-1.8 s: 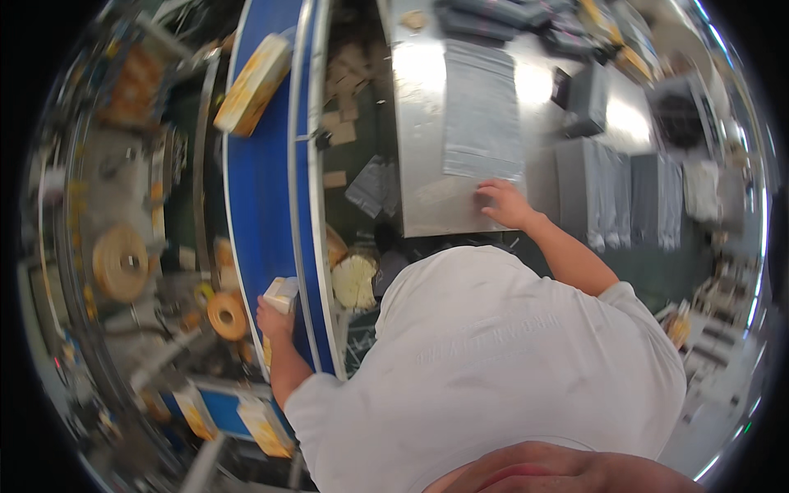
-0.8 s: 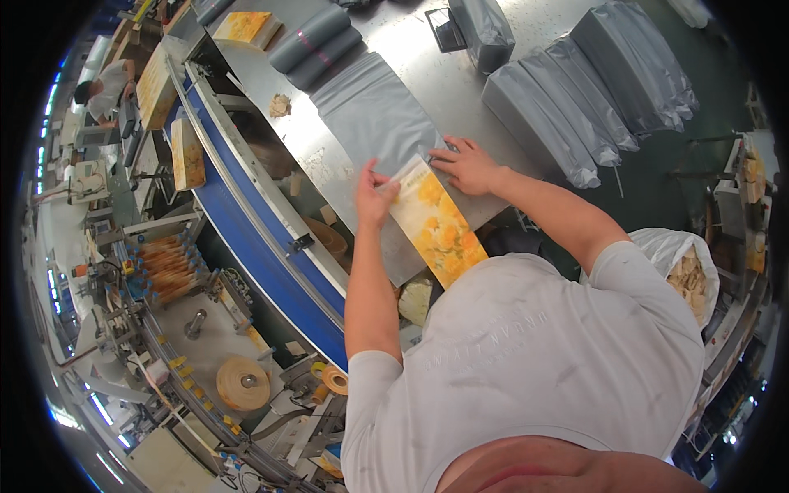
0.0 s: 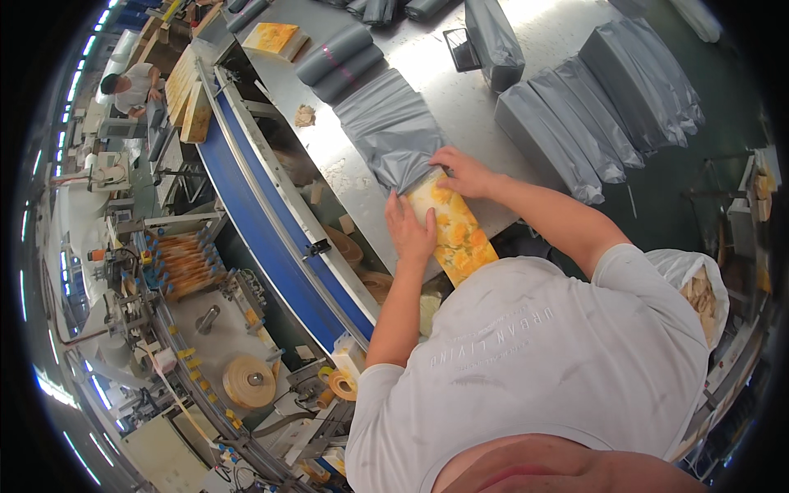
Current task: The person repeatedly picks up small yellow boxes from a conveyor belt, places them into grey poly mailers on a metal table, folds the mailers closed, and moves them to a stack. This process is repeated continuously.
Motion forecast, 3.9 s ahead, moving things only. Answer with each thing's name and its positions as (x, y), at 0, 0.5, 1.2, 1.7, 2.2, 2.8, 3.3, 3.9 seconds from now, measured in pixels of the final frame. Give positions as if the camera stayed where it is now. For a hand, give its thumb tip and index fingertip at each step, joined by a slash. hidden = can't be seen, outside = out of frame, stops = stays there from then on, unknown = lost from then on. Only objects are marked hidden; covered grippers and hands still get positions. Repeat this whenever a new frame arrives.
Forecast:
grey poly mailer: (394, 136) (389, 137) (435, 181) (421, 153) (425, 160) (414, 156) (404, 139) (515, 90)
left hand: (428, 212)/(403, 198) (395, 200)/(384, 193) (427, 245)/(424, 241) (434, 237)/(432, 240) (437, 243)/(438, 245) (425, 235)/(431, 228) (393, 190)/(394, 198) (484, 227)/(483, 203)
right hand: (442, 184)/(430, 160) (448, 180)/(448, 172) (490, 232)/(488, 230) (454, 230)/(444, 207) (469, 250)/(470, 246) (493, 201)/(480, 200) (452, 157)/(459, 163) (584, 128)/(575, 107)

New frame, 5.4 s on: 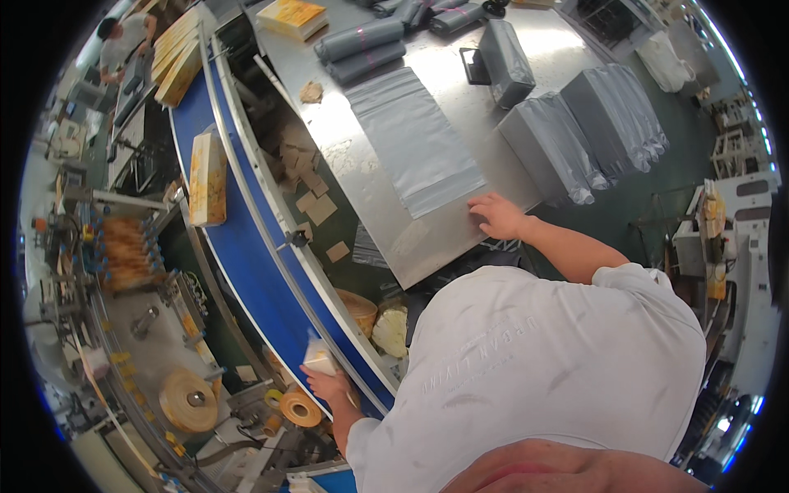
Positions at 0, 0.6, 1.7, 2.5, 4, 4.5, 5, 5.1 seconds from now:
yellow floral tissue pack: (328, 372) (401, 234) (441, 221) (470, 228) (472, 259) hidden hidden hidden
grey poly mailer: (417, 143) (417, 143) (413, 135) (427, 134) (440, 193) (418, 156) stops
left hand: (336, 373)/(295, 367) (393, 222)/(355, 191) (396, 178)/(375, 158) (454, 190)/(430, 179) (447, 272)/(445, 271) (429, 245)/(430, 249) (436, 246)/(438, 246) (439, 244)/(441, 243)
right hand: (485, 226)/(474, 212) (458, 200)/(459, 166) (468, 185)/(463, 177) (478, 197)/(457, 177) (504, 249)/(503, 248) (461, 236)/(452, 228) (490, 247)/(491, 243) (484, 240)/(484, 235)

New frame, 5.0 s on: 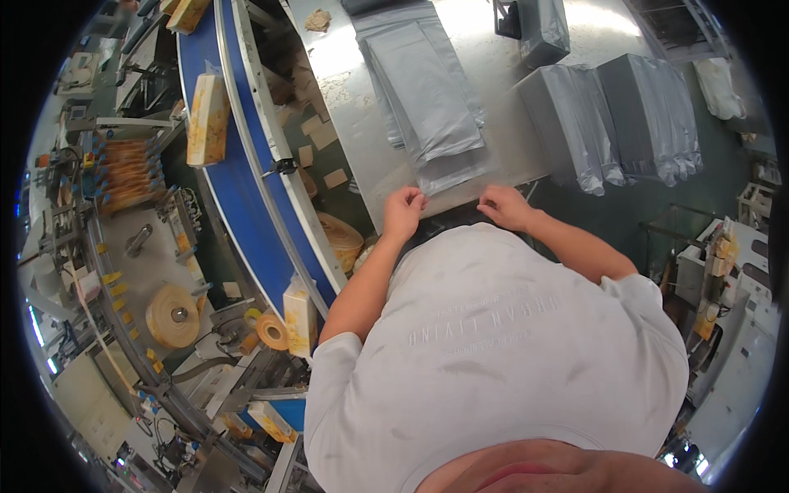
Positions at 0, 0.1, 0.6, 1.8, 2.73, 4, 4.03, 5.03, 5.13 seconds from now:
grey poly mailer: (425, 99) (422, 100) (422, 104) (419, 81) (608, 115) stops
yellow floral tissue pack: hidden hidden hidden hidden hidden (316, 160) (352, 155) (447, 175) (454, 173)
left hand: (421, 194)/(424, 194) (425, 192)/(427, 192) (414, 207)/(413, 201) (436, 144)/(416, 124) (339, 220)/(333, 211) (304, 172)/(283, 148) (337, 160)/(318, 135) (430, 126)/(398, 113) (432, 145)/(403, 125)
right hand: (478, 207)/(480, 203) (472, 199)/(474, 193) (541, 232)/(542, 230) (450, 115)/(456, 96) (525, 148)/(521, 132) (437, 158)/(438, 119) (430, 162)/(430, 119) (469, 146)/(450, 119) (473, 137)/(463, 114)

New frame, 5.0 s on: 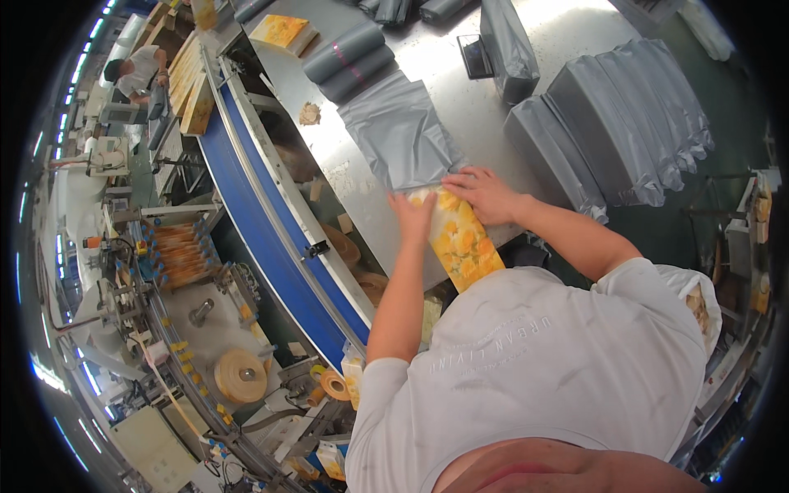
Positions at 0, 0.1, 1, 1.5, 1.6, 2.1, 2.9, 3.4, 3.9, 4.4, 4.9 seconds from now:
grey poly mailer: (402, 138) (406, 145) (424, 167) (429, 166) (434, 165) (426, 166) (411, 150) (494, 129) (572, 146) stops
yellow floral tissue pack: hidden hidden hidden hidden hidden hidden hidden hidden hidden (303, 298) (267, 258)
left hand: (432, 193)/(403, 186) (439, 211)/(410, 196) (434, 250)/(428, 252) (439, 256)/(439, 253) (441, 257)/(440, 253) (427, 251)/(437, 240) (405, 203)/(397, 202) (480, 249)/(483, 229) (442, 260)/(443, 253) (328, 321)/(301, 326) (285, 279)/(257, 274)
right hand: (471, 205)/(447, 185) (471, 197)/(457, 178) (498, 233)/(504, 231) (442, 259)/(443, 255) (460, 265)/(460, 261) (515, 218)/(492, 211) (463, 171)/(474, 161) (557, 188)/(560, 153) (539, 213)/(534, 192) (487, 241)/(472, 221) (473, 247)/(467, 226)

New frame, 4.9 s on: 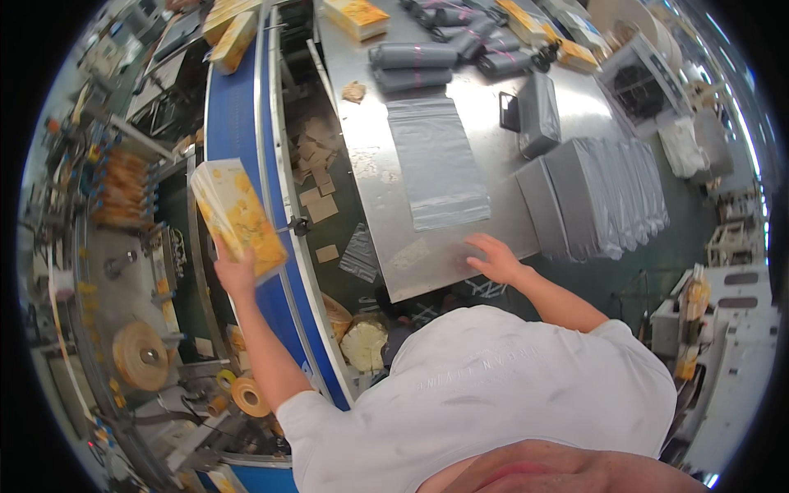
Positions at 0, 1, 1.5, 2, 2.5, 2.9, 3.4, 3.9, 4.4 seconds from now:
yellow floral tissue pack: (238, 219) (459, 253) (461, 252) (453, 260) hidden hidden hidden hidden hidden
grey poly mailer: (438, 164) (437, 140) (433, 162) (438, 182) (432, 190) (431, 182) (435, 187) (431, 173) (421, 158)
left hand: (250, 250)/(217, 235) (447, 218)/(443, 197) (438, 235)/(422, 222) (424, 256)/(416, 253) (420, 270)/(418, 270) (420, 267)/(421, 265) (414, 265)/(427, 252) (414, 243)/(412, 243) (424, 209)/(405, 193)
right hand: (471, 261)/(468, 241) (472, 208)/(461, 182) (484, 204)/(481, 193) (479, 248)/(481, 247) (475, 276)/(474, 273) (430, 266)/(430, 262) (541, 304)/(535, 301) (475, 221)/(472, 221) (437, 198)/(445, 182)

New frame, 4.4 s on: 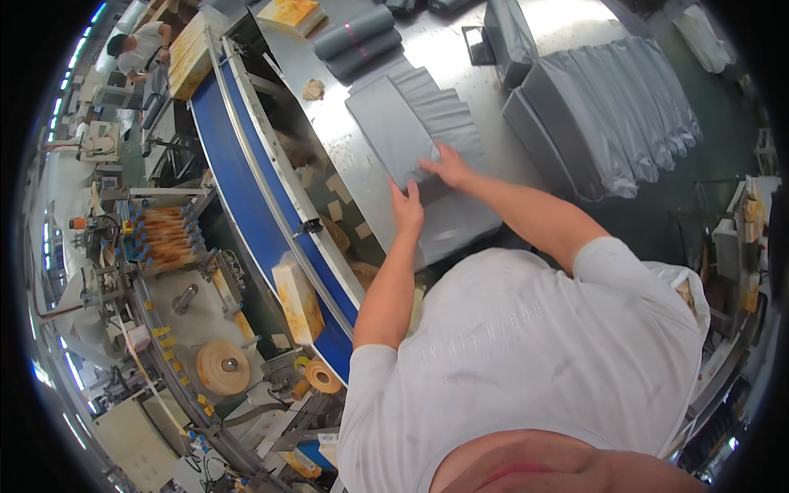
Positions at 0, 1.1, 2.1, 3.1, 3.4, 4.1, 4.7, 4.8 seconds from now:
grey poly mailer: (394, 132) (686, 80) hidden hidden hidden hidden hidden hidden
yellow floral tissue pack: hidden hidden hidden (278, 311) (391, 199) (468, 211) (462, 208) (459, 209)
grey poly mailer: hidden (425, 154) (419, 140) (414, 142) (411, 129) (401, 116) (403, 107) (401, 115)
left hand: (413, 180)/(392, 170) (439, 174)/(422, 149) (383, 262)/(366, 253) (275, 312)/(249, 322) (365, 199)/(331, 187) (439, 177)/(429, 157) (444, 170)/(415, 151) (434, 169)/(403, 159)
right hand: (423, 166)/(431, 145) (707, 124)/(710, 96) (451, 168)/(431, 144) (464, 187)/(449, 166) (455, 175)/(448, 152) (461, 157)/(442, 140) (469, 154)/(446, 137) (470, 170)/(447, 156)

